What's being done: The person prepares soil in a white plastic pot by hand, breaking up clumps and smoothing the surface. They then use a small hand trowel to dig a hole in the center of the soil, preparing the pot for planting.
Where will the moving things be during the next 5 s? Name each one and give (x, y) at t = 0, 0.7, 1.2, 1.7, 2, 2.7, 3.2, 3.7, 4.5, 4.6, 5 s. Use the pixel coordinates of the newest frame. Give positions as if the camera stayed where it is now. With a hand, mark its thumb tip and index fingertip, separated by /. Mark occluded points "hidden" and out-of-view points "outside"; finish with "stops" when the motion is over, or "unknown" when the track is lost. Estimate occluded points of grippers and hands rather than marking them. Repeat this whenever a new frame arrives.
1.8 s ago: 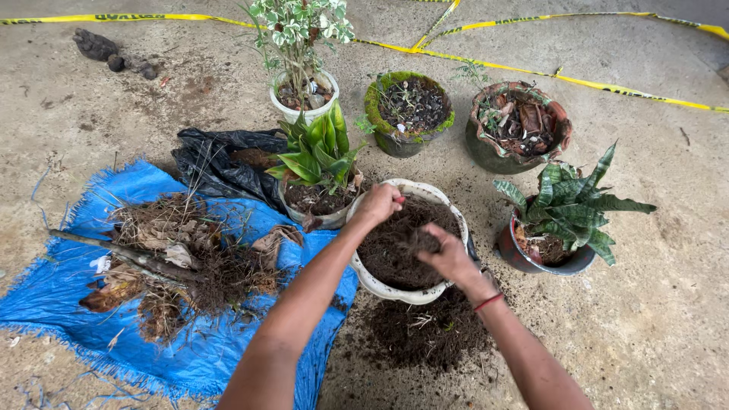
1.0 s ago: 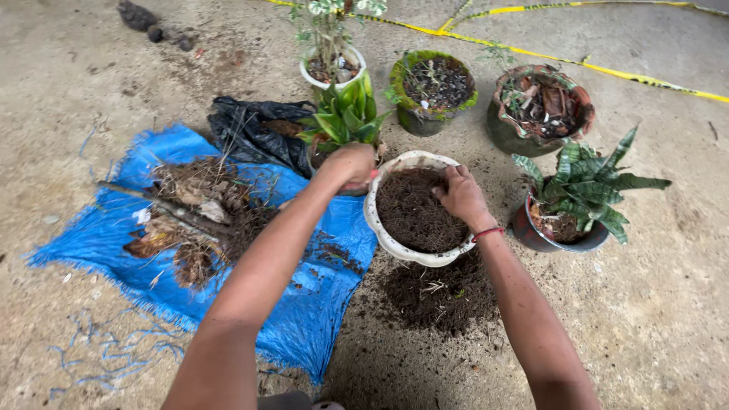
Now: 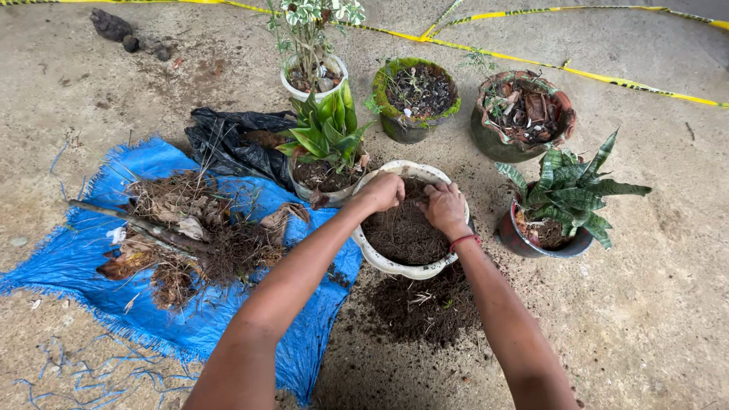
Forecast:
left hand: (394, 202)/(401, 200) (397, 204)/(393, 198) (379, 204)/(379, 203) (393, 191)/(393, 190) (412, 215)/(411, 205) (401, 187)/(398, 186) (384, 200)/(392, 191) (410, 215)/(415, 198) (399, 203)/(401, 187) (402, 203)/(406, 183) (407, 221)/(408, 201)
right hand: (415, 203)/(427, 185) (426, 212)/(431, 207) (427, 223)/(421, 222) (444, 206)/(435, 196) (422, 210)/(431, 197) (445, 199)/(440, 194) (425, 205)/(446, 190) (429, 190)/(430, 189) (418, 191)/(418, 193) (429, 191)/(429, 193) (428, 229)/(423, 215)

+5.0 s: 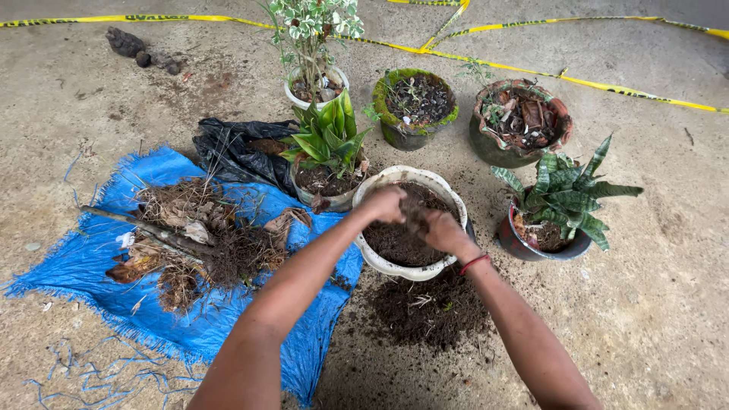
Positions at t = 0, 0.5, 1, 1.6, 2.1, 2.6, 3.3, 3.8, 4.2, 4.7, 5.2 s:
left hand: (401, 224)/(402, 205) (353, 217)/(354, 201) (290, 219)/(282, 217) (358, 220)/(364, 212) (384, 213)/(385, 213) (386, 263)/(380, 233) (386, 251)/(388, 225) (401, 224)/(396, 209) (380, 205)/(383, 204) (377, 199)/(379, 198) (374, 199)/(375, 195)
right hand: (420, 231)/(416, 218) (377, 217)/(374, 200) (338, 207)/(332, 203) (385, 208)/(391, 197) (412, 215)/(417, 201) (406, 270)/(421, 210) (401, 263)/(407, 217) (411, 232)/(414, 199) (413, 234)/(421, 198) (417, 235)/(415, 213) (429, 222)/(423, 219)

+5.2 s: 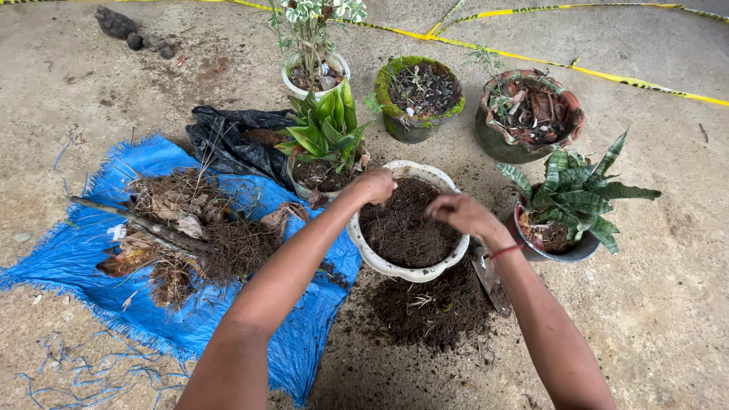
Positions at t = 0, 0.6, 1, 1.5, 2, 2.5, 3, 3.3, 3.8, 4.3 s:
left hand: (376, 193)/(377, 188) (395, 213)/(385, 208) (396, 214)/(398, 204) (403, 194)/(393, 183) (405, 211)/(401, 201) (380, 206)/(380, 206) (404, 198)/(390, 194) (400, 197)/(402, 187) (394, 193)/(410, 181) (398, 192)/(401, 187)
right hand: (433, 220)/(426, 216) (423, 203)/(414, 195) (435, 206)/(428, 207) (424, 213)/(421, 208) (420, 211)/(416, 206) (414, 241)/(412, 228) (431, 195)/(427, 195) (420, 222)/(422, 213) (442, 181)/(437, 181) (415, 209)/(419, 202)

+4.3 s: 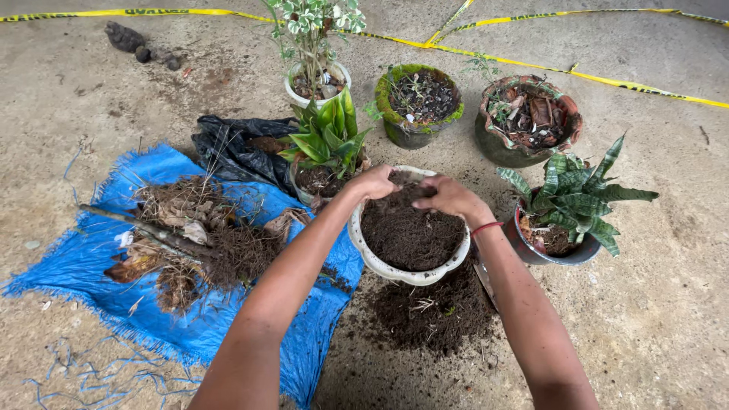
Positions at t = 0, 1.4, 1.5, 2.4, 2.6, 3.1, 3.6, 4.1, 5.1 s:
left hand: (399, 191)/(402, 186) (411, 231)/(416, 214) (399, 220)/(407, 206) (398, 193)/(410, 191) (391, 197)/(394, 195) (410, 222)/(411, 217) (400, 205)/(401, 193) (377, 204)/(393, 200) (405, 195)/(402, 193)
right hand: (416, 207)/(419, 201) (436, 231)/(440, 205) (437, 221)/(433, 207) (431, 213)/(426, 190) (439, 199)/(430, 176) (435, 212)/(439, 189) (438, 200)/(423, 199) (436, 206)/(433, 192) (427, 226)/(423, 229)

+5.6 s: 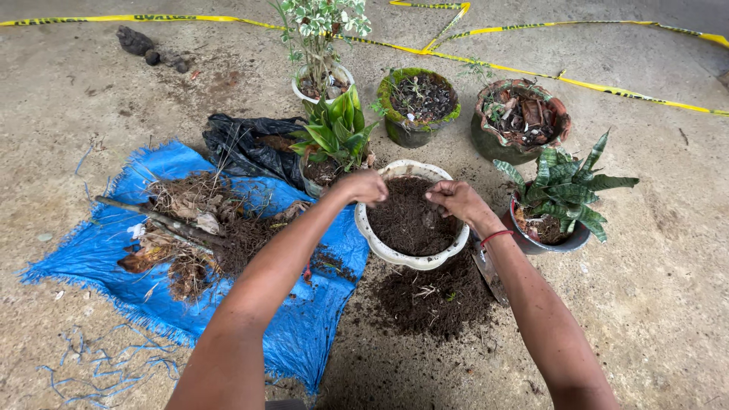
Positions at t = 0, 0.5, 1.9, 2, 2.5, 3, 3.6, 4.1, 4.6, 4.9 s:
left hand: (376, 197)/(375, 201) (377, 205)/(366, 205) (387, 228)/(387, 187) (403, 236)/(402, 179) (399, 192)/(409, 179) (406, 221)/(411, 193) (412, 190)/(417, 176) (386, 221)/(394, 193) (410, 225)/(411, 196) (412, 203)/(410, 195)
right hand: (428, 198)/(430, 202) (422, 214)/(420, 214) (426, 184)/(439, 177) (415, 199)/(420, 184) (435, 185)/(433, 185) (423, 232)/(427, 198) (440, 185)/(430, 174) (429, 229)/(427, 220) (423, 199)/(424, 188) (424, 189)/(419, 185)

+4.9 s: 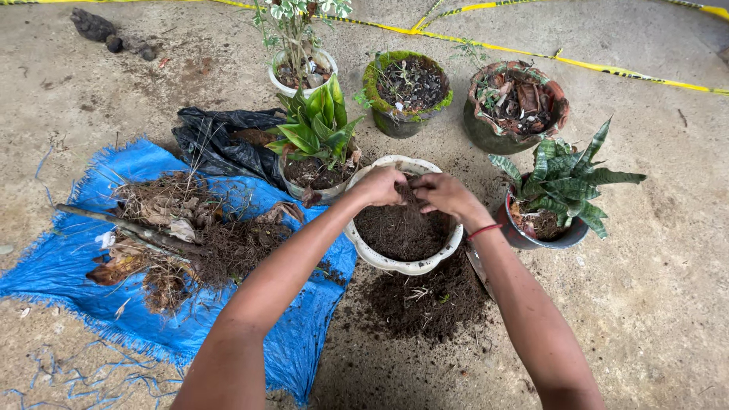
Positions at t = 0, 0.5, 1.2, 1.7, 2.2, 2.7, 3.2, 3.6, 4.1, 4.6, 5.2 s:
hand trowel with black handle: (477, 268) (477, 268) (477, 268) (480, 251) (523, 223) (425, 214) (449, 218) (496, 200) (480, 218) (480, 202) (479, 218)
dark brown potting soil: (403, 221) (419, 240) (430, 236) (437, 229) (441, 227) (422, 236) (422, 236) (424, 233) (420, 226) (426, 243) (423, 229)
left hand: (402, 206)/(401, 196) (423, 204)/(420, 191) (379, 239)/(376, 224) (422, 238)/(425, 231) (418, 256)/(409, 203) (375, 240)/(346, 229) (396, 258)/(369, 260) (414, 274)/(392, 218) (420, 268)/(398, 215) (415, 221)/(410, 199) (430, 249)/(383, 226)
right hand: (414, 194)/(409, 189) (427, 196)/(425, 188) (435, 216)/(433, 214) (467, 242)/(486, 228) (524, 198)/(526, 209) (425, 195)/(426, 213) (447, 198)/(452, 203) (509, 154)/(508, 160) (496, 183)/(498, 193) (494, 166)/(501, 181) (496, 190)/(502, 203)

